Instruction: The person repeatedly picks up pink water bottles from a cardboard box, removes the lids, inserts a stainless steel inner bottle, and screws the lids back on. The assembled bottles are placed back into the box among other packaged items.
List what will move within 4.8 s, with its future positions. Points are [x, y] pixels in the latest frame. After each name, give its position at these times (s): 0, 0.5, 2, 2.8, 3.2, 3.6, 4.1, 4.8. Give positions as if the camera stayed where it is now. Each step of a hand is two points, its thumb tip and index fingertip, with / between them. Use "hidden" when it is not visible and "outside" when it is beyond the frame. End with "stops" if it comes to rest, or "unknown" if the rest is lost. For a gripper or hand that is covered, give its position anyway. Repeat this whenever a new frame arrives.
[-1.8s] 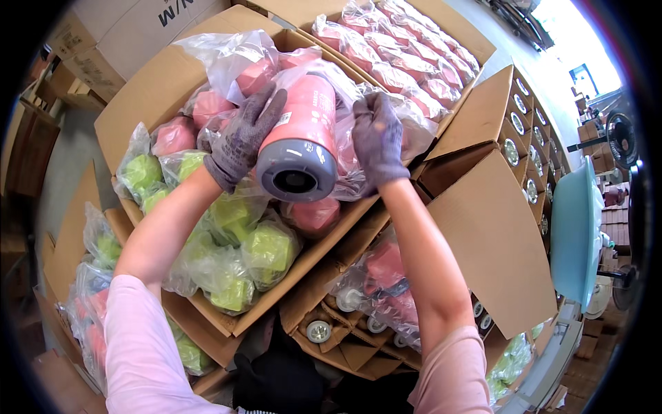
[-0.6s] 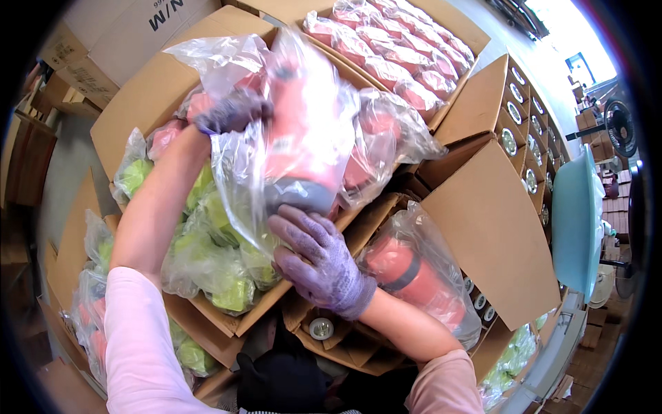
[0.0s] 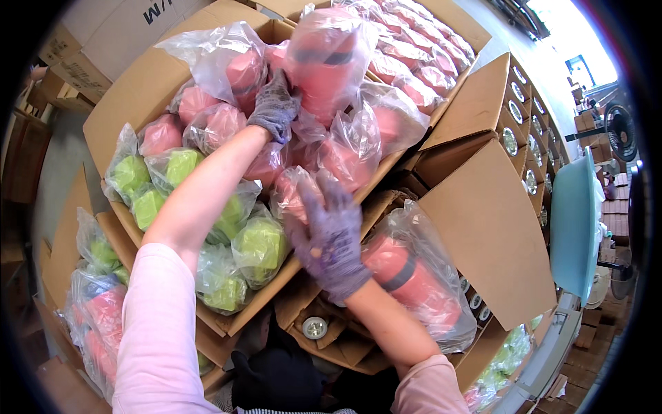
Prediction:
bagged pink bottle with gray base: [325, 64] [323, 70] [327, 97] [324, 90] stops
left hand: [298, 89]/[287, 75] [294, 70]/[285, 67] [302, 88]/[298, 73] [296, 197]/[285, 174] [293, 205]/[278, 192] [297, 195]/[286, 183] [285, 185]/[279, 177] [287, 166]/[292, 149]
right hand: [290, 217]/[303, 178] [301, 147]/[297, 132] [273, 198]/[273, 178] [353, 360]/[354, 341] [351, 389]/[356, 371] [365, 399]/[374, 378] [370, 398]/[380, 377] [370, 393]/[373, 375]

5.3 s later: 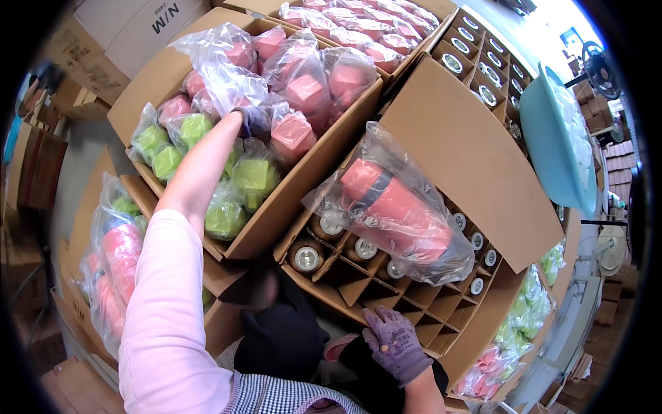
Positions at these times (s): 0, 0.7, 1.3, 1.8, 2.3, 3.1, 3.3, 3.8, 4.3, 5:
pink bottle body in plastic bag: hidden [236, 74] [324, 407] outside outside outside stops
gray screw-on lid: hidden [310, 119] [356, 390] [348, 394] [395, 401] outside [412, 398] [423, 344] [409, 404] [240, 316]
shiny steel inner bottle: [306, 257] [306, 257] [306, 257] [306, 257] [306, 257] [306, 257] [307, 257] [308, 259] [309, 260] [319, 293]
left hand: [263, 144]/[275, 125] [197, 105]/[206, 88] [275, 383]/[265, 357] [343, 394]/[362, 373] outside outside/[406, 398] outside/[420, 373] [411, 368]/[428, 327] outside/[394, 387] [205, 279]/[242, 285]
right hand: [366, 333]/[368, 311] [346, 307]/[358, 278] [344, 409]/[377, 380] [358, 405]/[362, 389] [427, 379]/[416, 338] [457, 386]/[458, 332] [499, 344]/[476, 288] [387, 356]/[435, 322] [322, 268]/[317, 246] [336, 291]/[325, 255]

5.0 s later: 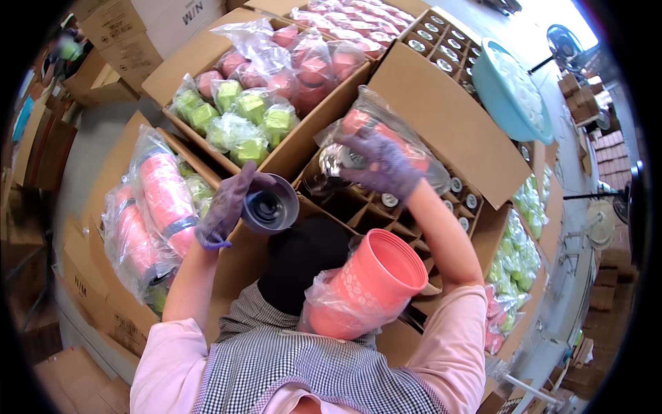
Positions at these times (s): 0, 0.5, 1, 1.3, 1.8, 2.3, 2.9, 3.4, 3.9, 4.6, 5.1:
pink bottle body in plastic bag: [362, 288] [362, 288] [362, 288] [362, 288] [350, 297] [363, 307] stops
gray screw-on lid: [269, 204] [298, 195] [336, 183] [363, 176] [388, 205] [402, 262] [402, 261] [403, 259] [398, 263] [393, 259] [385, 247]
shiny steel inner bottle: [333, 166] [426, 186] [427, 234] [394, 272] [377, 268] hidden hidden hidden hidden hidden hidden
left hand: [248, 163]/[271, 181] [399, 128]/[429, 147] [407, 211]/[421, 202] [351, 181]/[359, 149] [359, 176]/[388, 181] [415, 266]/[430, 255] [397, 277]/[417, 251] [402, 269]/[419, 245] [402, 271]/[416, 254] [383, 256]/[403, 242] [383, 269]/[406, 239]
right hand: [343, 171]/[335, 139] [390, 234]/[366, 213] [509, 217]/[499, 183] [415, 252]/[408, 219] [382, 271]/[385, 260] [441, 219]/[395, 209] [436, 219]/[391, 214] [439, 221]/[395, 212] [399, 244]/[398, 215] [435, 230]/[391, 217] [416, 226]/[392, 207]

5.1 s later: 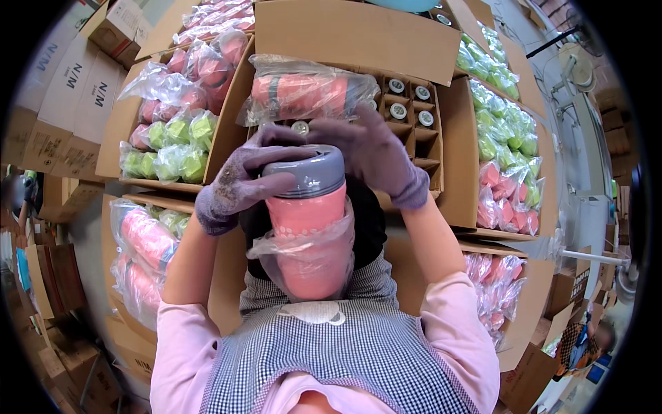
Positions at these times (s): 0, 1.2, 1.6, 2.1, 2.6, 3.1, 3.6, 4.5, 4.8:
pink bottle body in plastic bag: [311, 240] [319, 255] [340, 298] [347, 266] [318, 293] [328, 276] [314, 295] [296, 316] [311, 287]
gray screw-on lid: [307, 171] [322, 191] [383, 273] [364, 214] [327, 245] [333, 219] [323, 260] [326, 313] [335, 236]
left hand: [299, 191]/[315, 152] [315, 188]/[322, 161] [331, 293]/[326, 240] [349, 283]/[328, 223] [323, 298]/[304, 230] [322, 275]/[303, 219] [297, 275]/[305, 233] [290, 287]/[319, 249] [307, 275]/[304, 232]
right hand: [333, 136]/[309, 133] [316, 220]/[280, 162] [374, 296]/[346, 246] [366, 242]/[332, 215] [333, 267]/[281, 249] [337, 242]/[298, 211] [302, 264]/[284, 217] [354, 315]/[331, 297] [352, 234]/[335, 218]

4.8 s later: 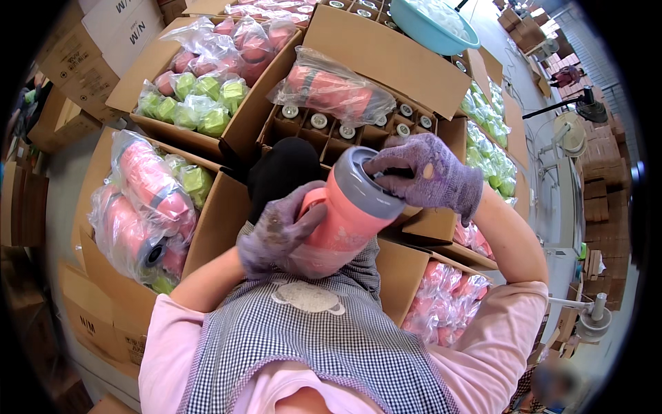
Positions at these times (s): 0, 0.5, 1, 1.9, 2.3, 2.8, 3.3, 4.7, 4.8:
pink bottle body in plastic bag: [336, 226] [309, 214] [314, 203] [247, 54] [258, 69] stops
gray screw-on lid: [368, 182] [362, 198] [355, 217] hidden hidden hidden hidden hidden hidden
left hand: [332, 216]/[331, 185] [325, 104]/[322, 76] [288, 227]/[312, 240] [262, 74]/[249, 67] [240, 62]/[238, 65] [236, 92]/[229, 94] [221, 78]/[214, 79] [232, 84]/[233, 83] [231, 86]/[232, 85]
right hand: [384, 182]/[371, 168] [310, 208]/[323, 144] [346, 273]/[344, 253] [256, 56]/[267, 38] [255, 84]/[256, 78] stops

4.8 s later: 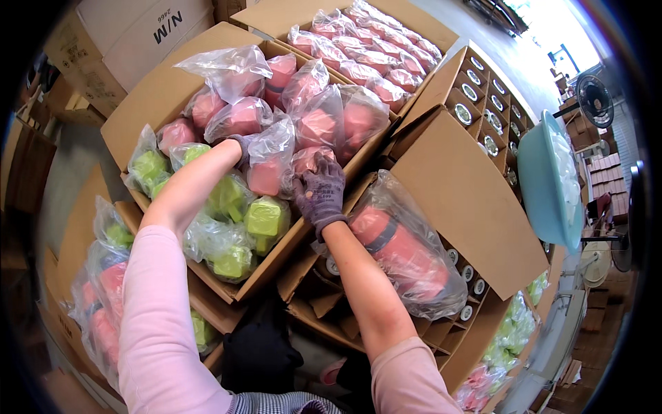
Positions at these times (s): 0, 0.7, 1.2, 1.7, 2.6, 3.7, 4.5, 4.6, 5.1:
pink bottle body in plastic bag: [313, 164] [302, 180] stops
pink bottle body in plastic bag: hidden [212, 105] outside outside outside stops
gray screw-on lid: hidden [302, 143] [422, 395] outside outside outside [439, 359] [436, 356] [429, 344]
left hand: [264, 159]/[267, 154] [175, 146]/[188, 124] [299, 409]/[323, 405] outside outside outside/[427, 413] [408, 379]/[454, 354] [405, 371]/[450, 356] [407, 366]/[445, 341]
right hand: [296, 182]/[301, 174] [320, 150]/[313, 143] [414, 411]/[454, 383] outside [457, 407]/[447, 383] [479, 385]/[451, 345] [454, 353]/[447, 338] [448, 351]/[443, 336] [407, 350]/[421, 332]

